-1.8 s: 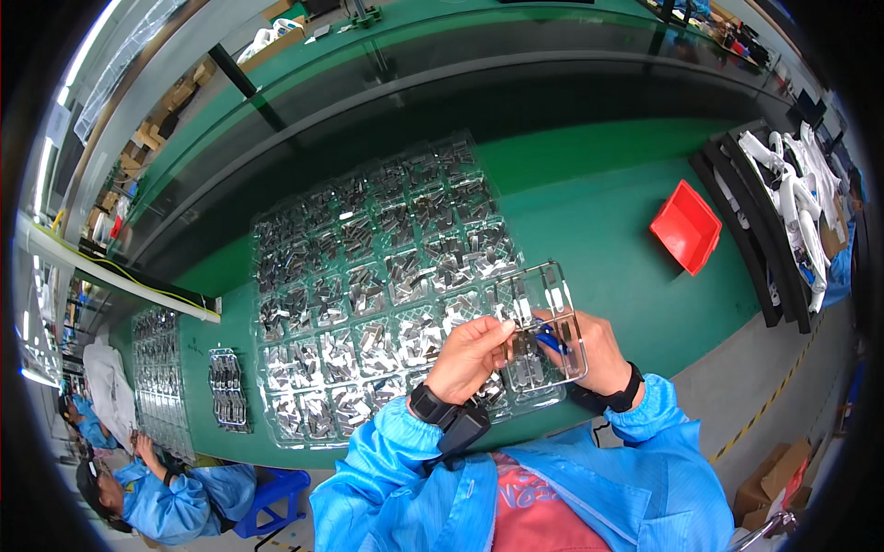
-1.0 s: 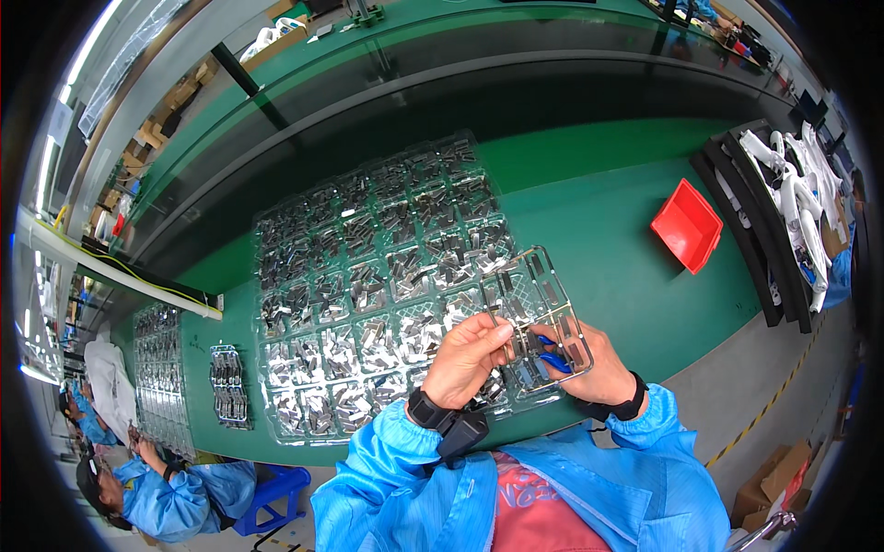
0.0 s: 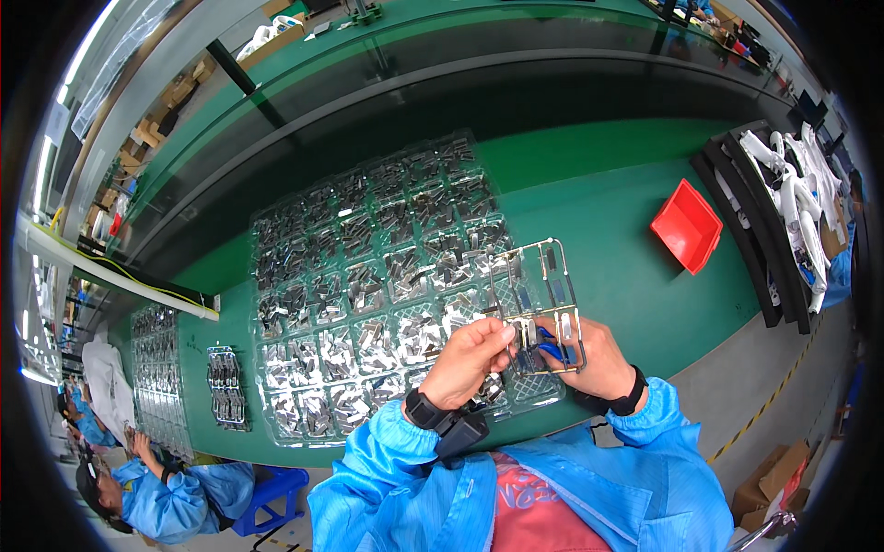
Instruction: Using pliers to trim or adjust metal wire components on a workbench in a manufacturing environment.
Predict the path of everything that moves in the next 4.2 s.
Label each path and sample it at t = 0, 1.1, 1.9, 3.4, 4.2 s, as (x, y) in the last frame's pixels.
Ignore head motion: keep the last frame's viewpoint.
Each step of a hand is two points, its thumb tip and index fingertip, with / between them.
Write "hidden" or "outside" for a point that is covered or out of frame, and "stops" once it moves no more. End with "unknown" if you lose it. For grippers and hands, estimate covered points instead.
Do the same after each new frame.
chrome wire-like frame with small tabs: (533, 309) (529, 306) (542, 299) (512, 313) (519, 302)
blue-handled cutting pliers: (550, 346) (553, 365) (553, 356) (623, 310) (596, 317)
left hand: (507, 328)/(511, 339) (495, 321)/(506, 337) (507, 336)/(508, 340) (463, 349)/(474, 343) (468, 345)/(479, 312)
right hand: (551, 354)/(541, 323) (548, 375)/(537, 342) (551, 362)/(539, 331) (590, 322)/(602, 288) (571, 333)/(577, 315)

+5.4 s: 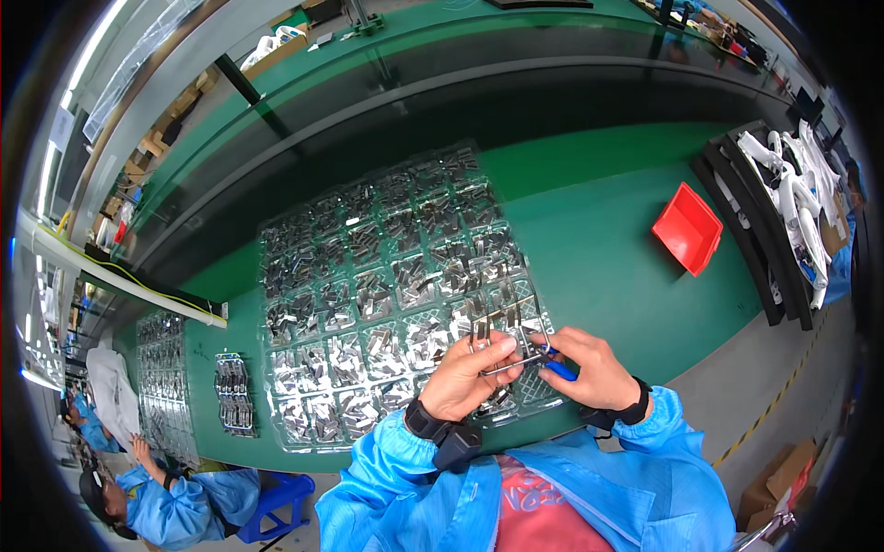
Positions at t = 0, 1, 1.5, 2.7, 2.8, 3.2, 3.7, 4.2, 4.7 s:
chrome wire-like frame with small tabs: (508, 328) (499, 288) (505, 316) (506, 325) (501, 329) (505, 347) stops
blue-handled cutting pliers: (555, 364) (562, 335) (556, 346) (558, 345) (555, 345) (553, 350) (554, 350) (558, 353) (556, 344)
left hand: (504, 340)/(507, 341) (494, 309)/(506, 305) (505, 326)/(508, 339) (494, 319)/(501, 317) (494, 322)/(499, 325) (501, 329)/(508, 337) (503, 329)/(509, 338) (508, 331)/(512, 339) (509, 324)/(515, 336)
right hand: (547, 372)/(539, 337) (559, 346)/(555, 313) (551, 353)/(546, 318) (559, 353)/(553, 318) (558, 353)/(551, 319) (546, 355)/(542, 321) (546, 360)/(541, 323) (549, 359)/(539, 323) (557, 352)/(545, 320)

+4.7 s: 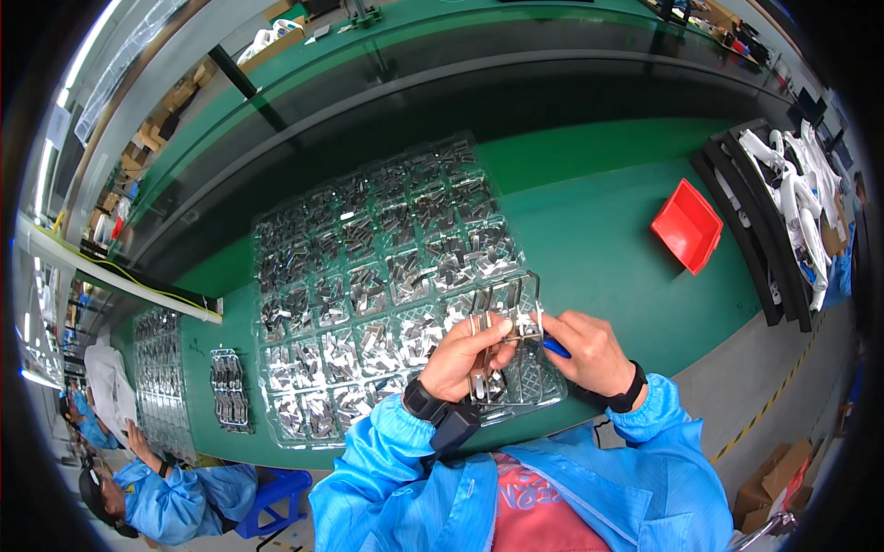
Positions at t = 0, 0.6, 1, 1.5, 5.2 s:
chrome wire-like frame with small tabs: (506, 341) (501, 339) (501, 349) (507, 362) (429, 342)
left hand: (504, 321)/(509, 333) (490, 319)/(500, 307) (495, 321)/(501, 322) (499, 324)/(503, 336) (449, 351)/(467, 360)

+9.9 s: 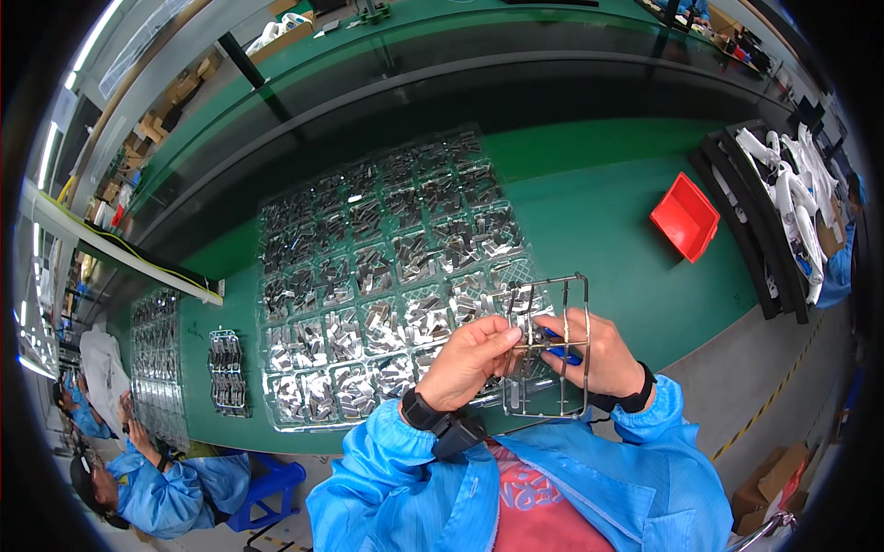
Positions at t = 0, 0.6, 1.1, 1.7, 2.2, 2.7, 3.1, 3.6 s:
chrome wire-like frame with small tabs: (546, 346) (544, 313) (544, 314) (543, 314) (540, 288) (529, 284) (533, 286) (543, 287)
blue-handled cutting pliers: (559, 349) (562, 324) (560, 350) (558, 349) (555, 322) (557, 349) stops
left hand: (512, 330)/(516, 339) (516, 303)/(518, 311) (510, 312)/(510, 314) (512, 333)/(515, 342) (513, 305)/(517, 318) (498, 303)/(508, 318) (500, 312)/(510, 324) (511, 327)/(515, 334)
right hand: (553, 356)/(543, 319) (563, 331)/(556, 299) (552, 361)/(544, 323) (552, 354)/(548, 323) (556, 330)/(550, 300) (551, 360)/(540, 325) (549, 359)/(540, 327) (554, 353)/(541, 322)

